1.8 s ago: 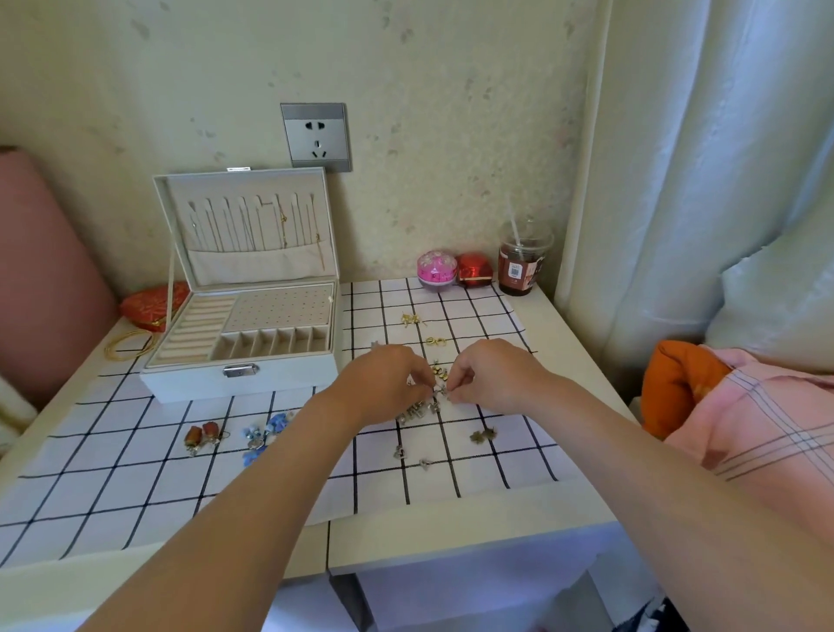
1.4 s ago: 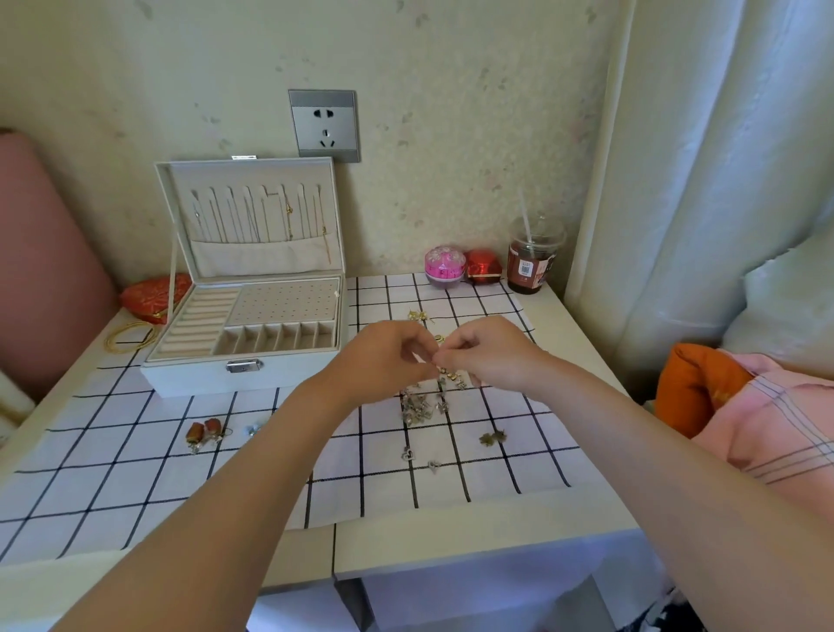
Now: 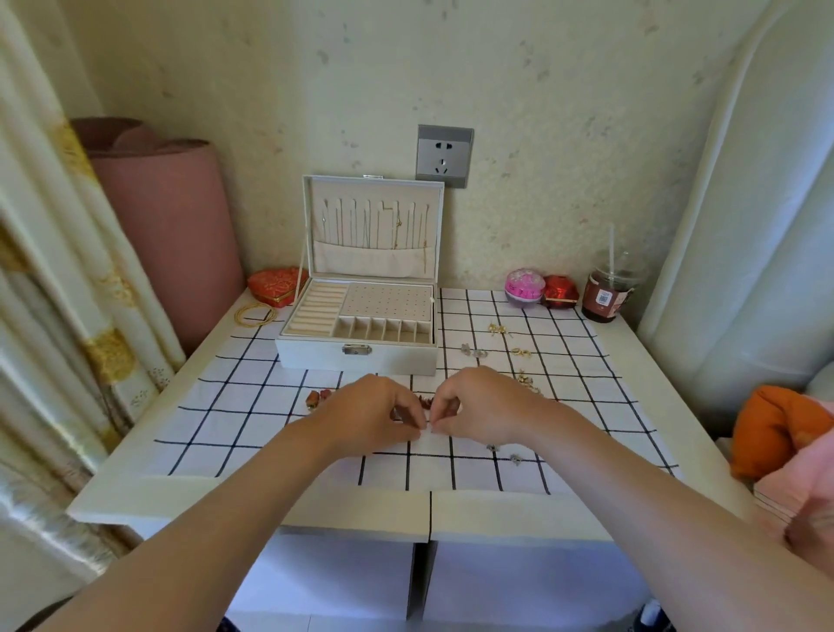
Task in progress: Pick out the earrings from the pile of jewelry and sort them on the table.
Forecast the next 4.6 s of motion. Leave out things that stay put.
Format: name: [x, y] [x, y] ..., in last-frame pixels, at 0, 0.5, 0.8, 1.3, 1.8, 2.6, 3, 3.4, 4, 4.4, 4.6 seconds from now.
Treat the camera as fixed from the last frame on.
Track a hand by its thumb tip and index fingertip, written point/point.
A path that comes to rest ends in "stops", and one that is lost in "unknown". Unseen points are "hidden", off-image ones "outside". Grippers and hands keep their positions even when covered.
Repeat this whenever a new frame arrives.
small gold stud earring: [424, 426] [411, 445] stops
small gold stud earring: [431, 427] [432, 445] [422, 447] stops
silver flower earring: hidden hidden hidden hidden [494, 413] [505, 360] [474, 357] [472, 361] [484, 355] [492, 351] [500, 351]
left hand: [420, 433]/[430, 429] [407, 448]/[416, 435] [411, 442]/[415, 438] [486, 380]/[492, 375] [495, 403]/[501, 402] [509, 364]/[507, 350] [469, 357]/[480, 354] [472, 358]/[478, 357] [483, 365]/[480, 369] [487, 355]/[498, 347] [504, 360]/[503, 348]
right hand: [434, 423]/[432, 425] [437, 445]/[429, 441] [422, 446]/[418, 442] [528, 370]/[520, 366] [531, 394]/[512, 386] [509, 352]/[504, 353] [476, 395]/[476, 397] [495, 370]/[491, 359] [514, 390]/[507, 380] [510, 366]/[504, 353] [504, 354]/[506, 340]

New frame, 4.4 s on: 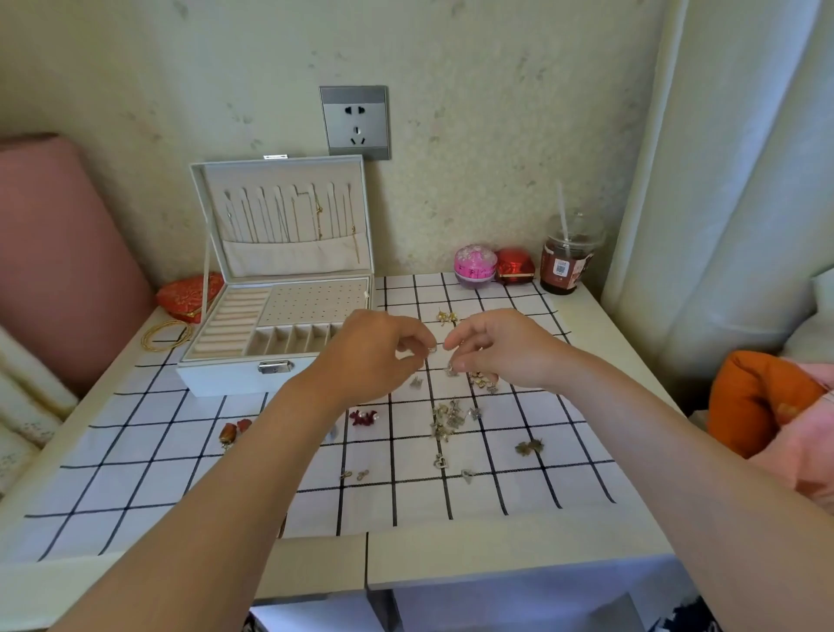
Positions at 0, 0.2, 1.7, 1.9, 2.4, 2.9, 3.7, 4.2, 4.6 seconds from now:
silver flower earring: [431, 351] [438, 352] [208, 478] [193, 506] [192, 509] hidden hidden hidden hidden
silver flower earring: hidden [445, 352] [246, 483] [215, 502] [214, 505] hidden hidden hidden hidden
silver cluster earring: [474, 413] [474, 413] hidden hidden hidden hidden hidden [483, 413] [494, 413]
left hand: [426, 356]/[438, 345] [444, 361]/[440, 347] [217, 479]/[211, 477] [194, 507]/[194, 504] [205, 501]/[205, 482] [385, 416]/[393, 411] [423, 414]/[426, 406] [436, 454]/[444, 430] [459, 382]/[448, 368]
right hand: [454, 366]/[447, 350] [444, 352]/[446, 335] [253, 483]/[248, 484] [222, 499]/[218, 504] [227, 487]/[205, 455] [422, 399]/[408, 395] [458, 427]/[448, 422] [480, 418]/[476, 415] [446, 372]/[447, 371]

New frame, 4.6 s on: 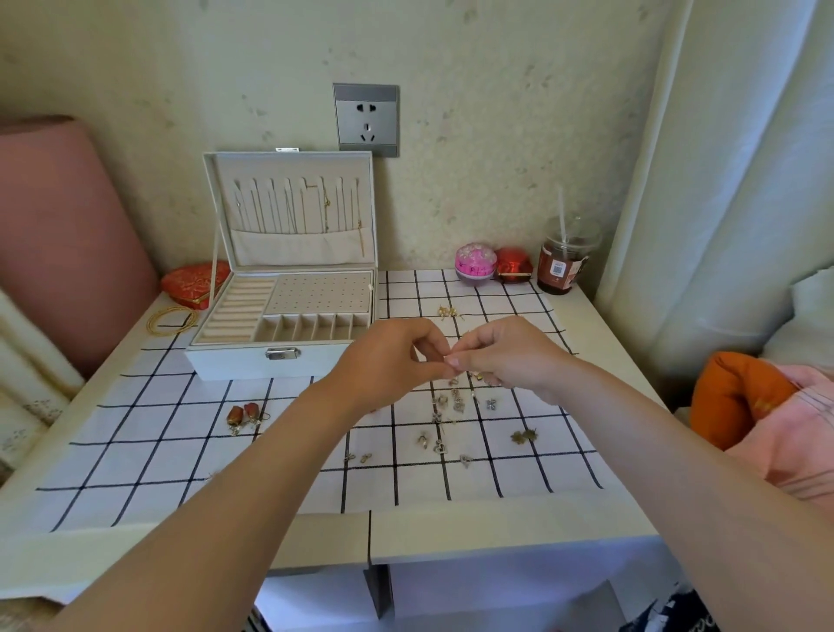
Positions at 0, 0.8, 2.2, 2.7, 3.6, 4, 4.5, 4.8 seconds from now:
small silver stud earring: hidden [455, 407] hidden [507, 347] stops
gold hoop earring: hidden hidden [490, 379] [490, 379] [477, 377] [471, 376] [455, 319] [459, 313]
left hand: [460, 372]/[450, 358] [419, 422]/[429, 416] [497, 332]/[495, 327] [499, 327]/[490, 317] [472, 356]/[470, 356] [449, 320]/[453, 314] [429, 316]/[437, 315] [432, 332]/[442, 338]
right hand: [448, 363]/[449, 362] [454, 410]/[453, 406] [500, 345]/[488, 329] [493, 323]/[488, 311] [478, 367]/[473, 367] [474, 377]/[468, 376] [452, 321]/[451, 318] [460, 313]/[458, 315]

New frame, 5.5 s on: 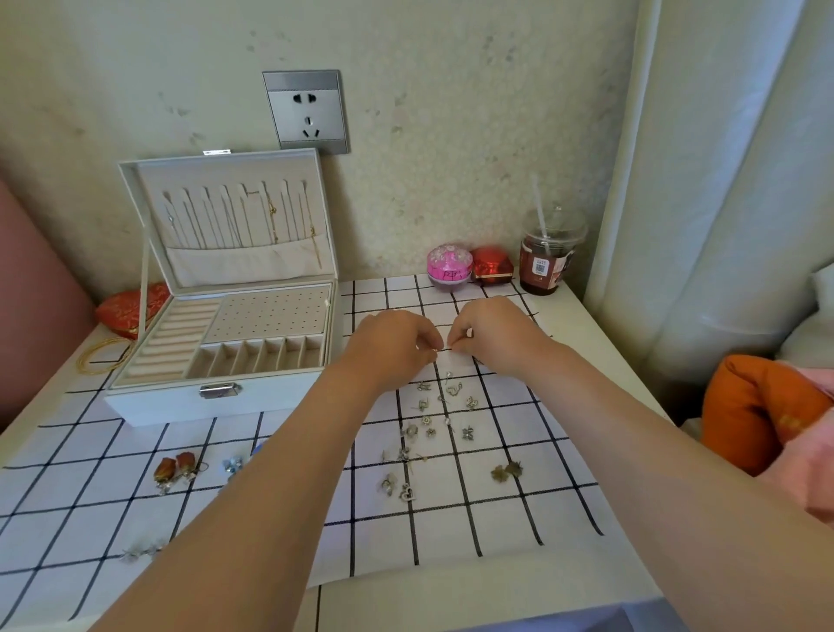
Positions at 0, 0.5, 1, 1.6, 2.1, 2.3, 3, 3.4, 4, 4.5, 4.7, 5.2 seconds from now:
small silver stud earring: hidden hidden hidden hidden hidden [461, 349] [509, 381] hidden hidden hidden hidden hidden
left hand: [435, 349]/[442, 346] [435, 354]/[438, 350] [426, 364]/[432, 351] [436, 363]/[449, 360] [449, 372]/[453, 368] [457, 353]/[457, 351] [499, 388]/[507, 387] [488, 377]/[497, 369] [426, 400]/[440, 394] [426, 391]/[436, 376] [435, 396]/[434, 376] [370, 403]/[380, 396]
right hand: [457, 342]/[449, 344] [448, 361]/[438, 357] [439, 398]/[436, 394] [493, 365]/[492, 368] [483, 371]/[478, 371] [465, 362]/[460, 356] [514, 390]/[502, 379] [510, 383]/[499, 374] [468, 402]/[459, 406] [468, 389]/[449, 389] [433, 378]/[428, 352] [400, 446]/[387, 441]

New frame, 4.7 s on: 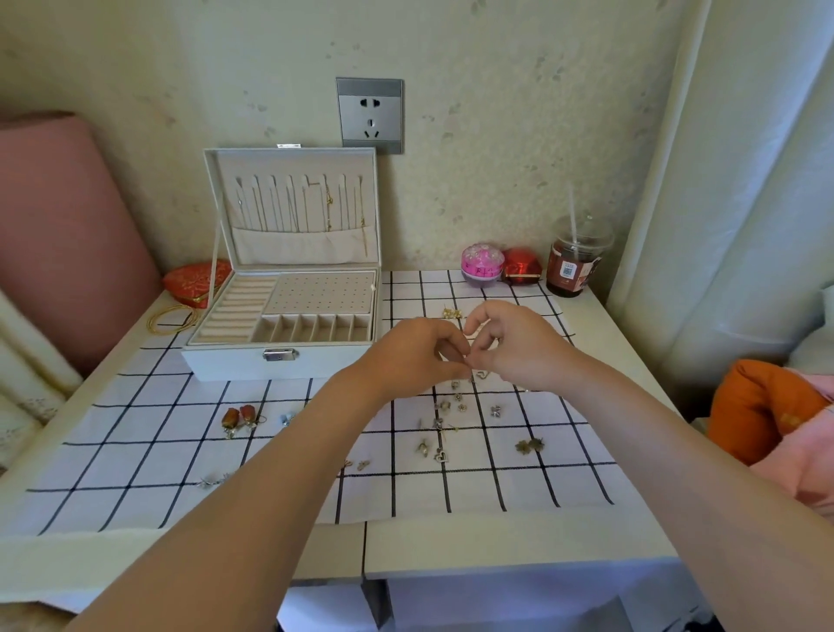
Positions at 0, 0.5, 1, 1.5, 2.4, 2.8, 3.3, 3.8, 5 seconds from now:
silver cluster earring: [443, 405] [439, 410] [443, 405] [539, 405] [544, 406] [544, 406] [543, 405] [555, 405] [555, 405]
silver cluster earring: [495, 410] [495, 410] [495, 410] [495, 410] [494, 407] [514, 409] [514, 408] [543, 405] [543, 405]
left hand: [470, 374]/[470, 357] [413, 375]/[424, 368] [418, 402]/[423, 395] [483, 389]/[488, 382] [499, 411]/[501, 402] [516, 415]/[516, 408] [514, 413]/[518, 410] [452, 366]/[449, 365] [450, 402]/[450, 400]
right hand: [468, 359]/[466, 336] [437, 414]/[426, 409] [447, 396]/[448, 402] [544, 408]/[534, 406] [542, 388]/[538, 378] [558, 413]/[545, 395] [547, 414]/[538, 394] [487, 352]/[474, 347] [472, 372]/[458, 374]

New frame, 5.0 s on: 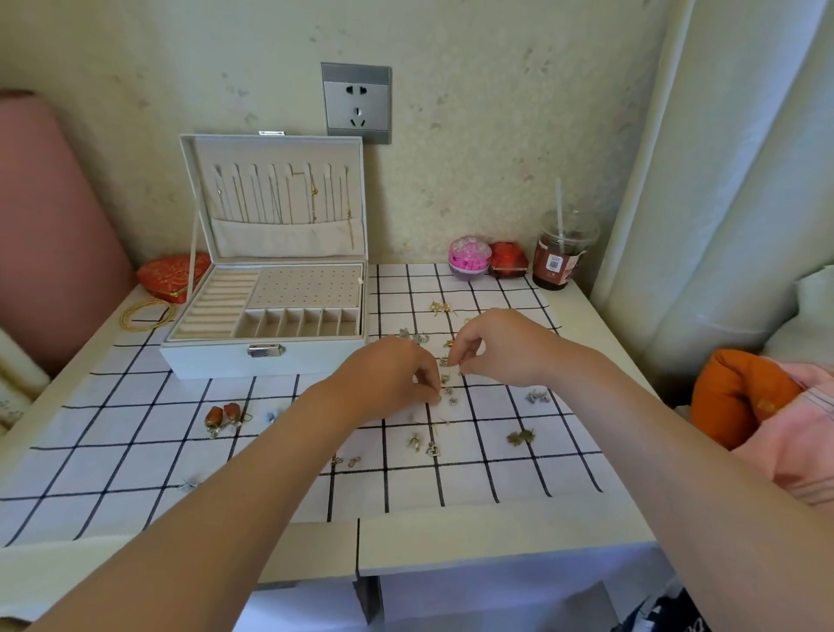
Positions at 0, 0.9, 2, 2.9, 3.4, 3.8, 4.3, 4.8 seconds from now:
pale gold ornate earring: [414, 442] [414, 442] [480, 389] [482, 413] stops
silver hoop earring: hidden hidden hidden hidden [472, 369] [457, 331] [432, 333] [443, 362]
left hand: [441, 396]/[441, 394] [429, 427]/[431, 413] [483, 388]/[487, 378] [468, 381]/[479, 369] [439, 360]/[452, 356] [462, 344]/[460, 324] [437, 344]/[432, 330] [420, 349]/[429, 348]
right hand: [463, 365]/[448, 367] [439, 378]/[455, 380] [499, 395]/[499, 391] [487, 400]/[486, 385] [474, 360]/[470, 360] [458, 330]/[456, 337] [440, 332]/[434, 333] [446, 363]/[442, 363]

